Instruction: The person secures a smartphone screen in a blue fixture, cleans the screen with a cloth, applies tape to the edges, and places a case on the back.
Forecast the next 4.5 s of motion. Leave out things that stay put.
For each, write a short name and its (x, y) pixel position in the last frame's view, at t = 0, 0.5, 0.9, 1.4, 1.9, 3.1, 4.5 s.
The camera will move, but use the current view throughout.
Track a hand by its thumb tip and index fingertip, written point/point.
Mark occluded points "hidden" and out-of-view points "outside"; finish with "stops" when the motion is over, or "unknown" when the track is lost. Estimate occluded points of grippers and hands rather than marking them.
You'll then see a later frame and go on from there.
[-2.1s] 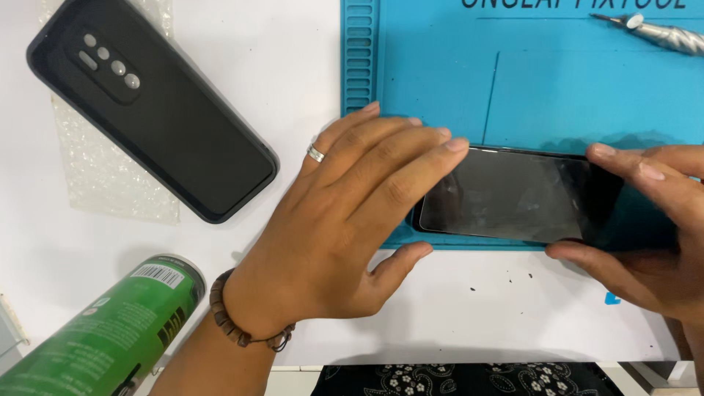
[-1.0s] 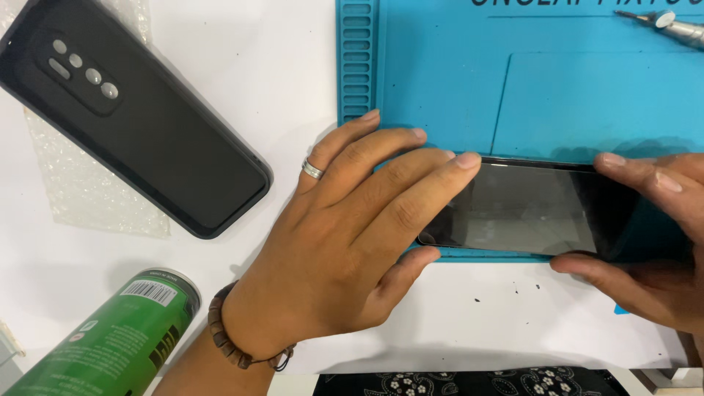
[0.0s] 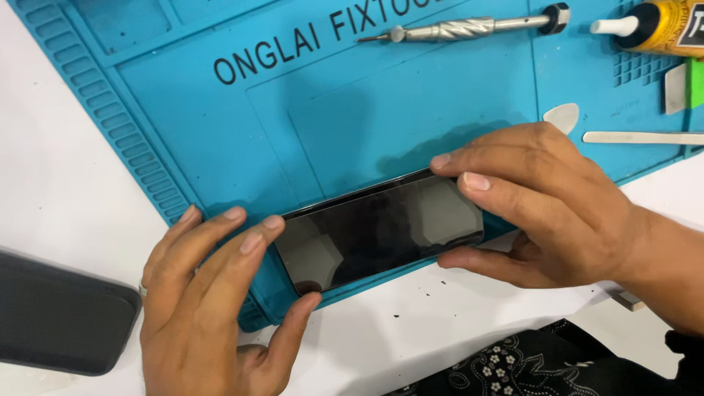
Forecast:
black smartphone: (376, 231) (388, 228) (388, 226) (391, 219) (393, 215) (399, 198) (377, 213)
left hand: (314, 290)/(267, 235) (318, 288)/(268, 235) (316, 292)/(301, 252) (309, 285)/(293, 273) (296, 286)/(289, 269) (327, 266)/(288, 274) (346, 280)/(319, 261)
right hand: (440, 259)/(464, 182) (448, 255)/(477, 161) (449, 252)/(470, 150) (467, 260)/(465, 139) (467, 251)/(453, 135) (492, 226)/(459, 133) (456, 233)/(464, 123)

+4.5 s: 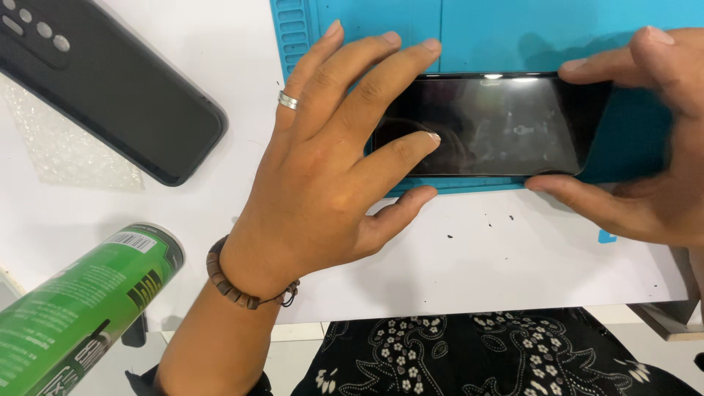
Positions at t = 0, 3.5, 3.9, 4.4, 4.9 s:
left hand: (443, 174)/(420, 149) (400, 178)/(379, 157) (407, 170)/(383, 157) (403, 168)/(382, 159) (400, 162)/(391, 159)
right hand: (544, 191)/(641, 32) (569, 197)/(585, 65) (578, 208)/(577, 74) (579, 209)/(576, 78) (584, 210)/(563, 86)

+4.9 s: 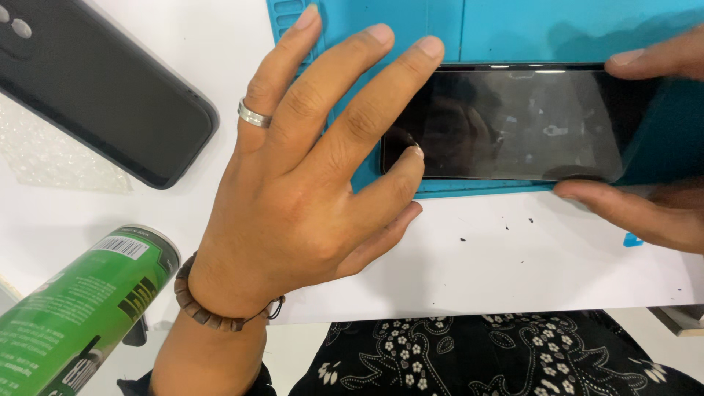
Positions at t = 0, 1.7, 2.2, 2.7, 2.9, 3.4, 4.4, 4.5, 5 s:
left hand: (410, 173)/(398, 167) (430, 199)/(405, 144) (450, 186)/(419, 139) (460, 170)/(425, 136) (458, 177)/(428, 135) (461, 192)/(434, 143) (470, 200)/(443, 144) (473, 188)/(445, 145) (470, 184)/(452, 133)
right hand: (602, 211)/(589, 76) (592, 197)/(619, 48) (581, 200)/(620, 49) (584, 193)/(617, 47) (598, 219)/(607, 58) (582, 199)/(621, 49) (572, 196)/(613, 54) (563, 194)/(613, 53) (608, 191)/(589, 84)

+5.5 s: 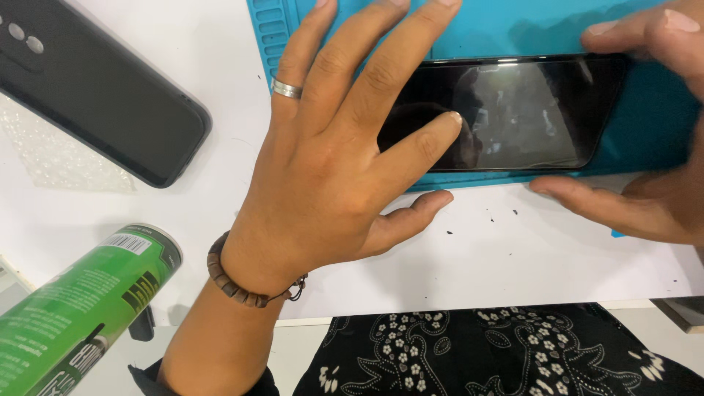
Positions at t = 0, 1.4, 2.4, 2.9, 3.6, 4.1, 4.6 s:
left hand: (461, 176)/(438, 129) (509, 181)/(485, 120) (552, 184)/(517, 120) (544, 171)/(524, 120) (551, 169)/(541, 121) (546, 168)/(549, 121) (548, 165)/(553, 120)
right hand: (536, 187)/(650, 10) (518, 166)/(603, 24) (521, 168)/(604, 26) (521, 170)/(601, 29) (523, 178)/(594, 24) stops

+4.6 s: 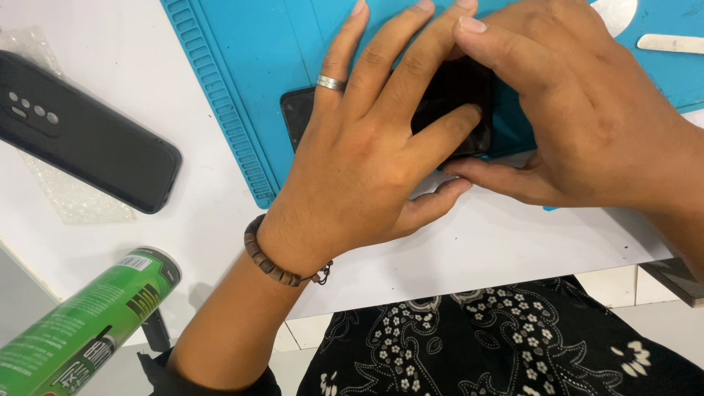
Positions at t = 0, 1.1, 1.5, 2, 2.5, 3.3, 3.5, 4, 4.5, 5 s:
black smartphone: (416, 111) (418, 113) (417, 113) (426, 109) (425, 110) (426, 110) (425, 110) (421, 109) (409, 119) (469, 124)
left hand: (472, 158)/(466, 117) (485, 167)/(472, 107) (498, 165)/(468, 110) (517, 150)/(483, 104) (515, 149)/(484, 98) (521, 152)/(482, 92) (523, 154)/(485, 87) (522, 155)/(476, 89) (448, 117)/(438, 24) (431, 124)/(417, 85)
right hand: (448, 171)/(458, 34) (461, 169)/(484, 18) (475, 157)/(521, 9) (477, 156)/(510, 20) (476, 158)/(509, 18) (474, 156)/(510, 17) (473, 159)/(512, 14) (472, 157)/(518, 2) (471, 161)/(527, 3) (542, 189)/(524, 54)

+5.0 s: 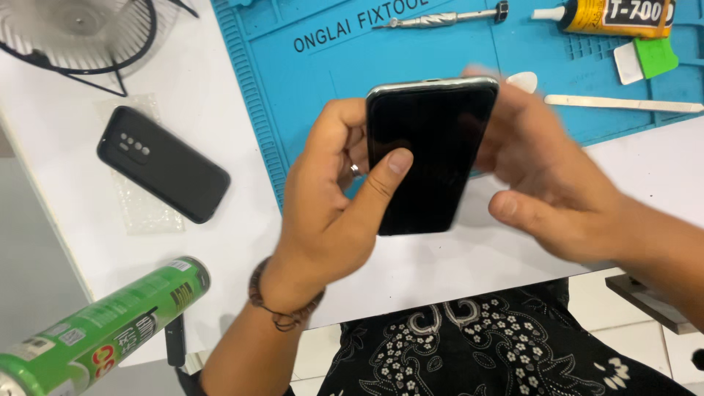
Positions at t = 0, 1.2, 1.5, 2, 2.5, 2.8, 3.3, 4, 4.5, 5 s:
black smartphone: (427, 154) (400, 216) (400, 217) (392, 213) (404, 214) (403, 213) (404, 168) (451, 185) (368, 152) (360, 128)
left hand: (398, 155)/(386, 126) (352, 206)/(366, 184) (352, 204)/(367, 188) (334, 208)/(362, 175) (354, 204)/(373, 180) (355, 200)/(370, 183) (342, 185)/(335, 150) (423, 218)/(418, 150) (344, 165)/(351, 131) (371, 166)/(333, 100)
right hand: (486, 201)/(465, 100) (468, 239)/(464, 178) (467, 239)/(464, 180) (467, 233)/(456, 173) (467, 233)/(461, 173) (464, 231)/(459, 175) (487, 160)/(475, 68) (453, 97)/(410, 62) (615, 57)/(627, 39) outside

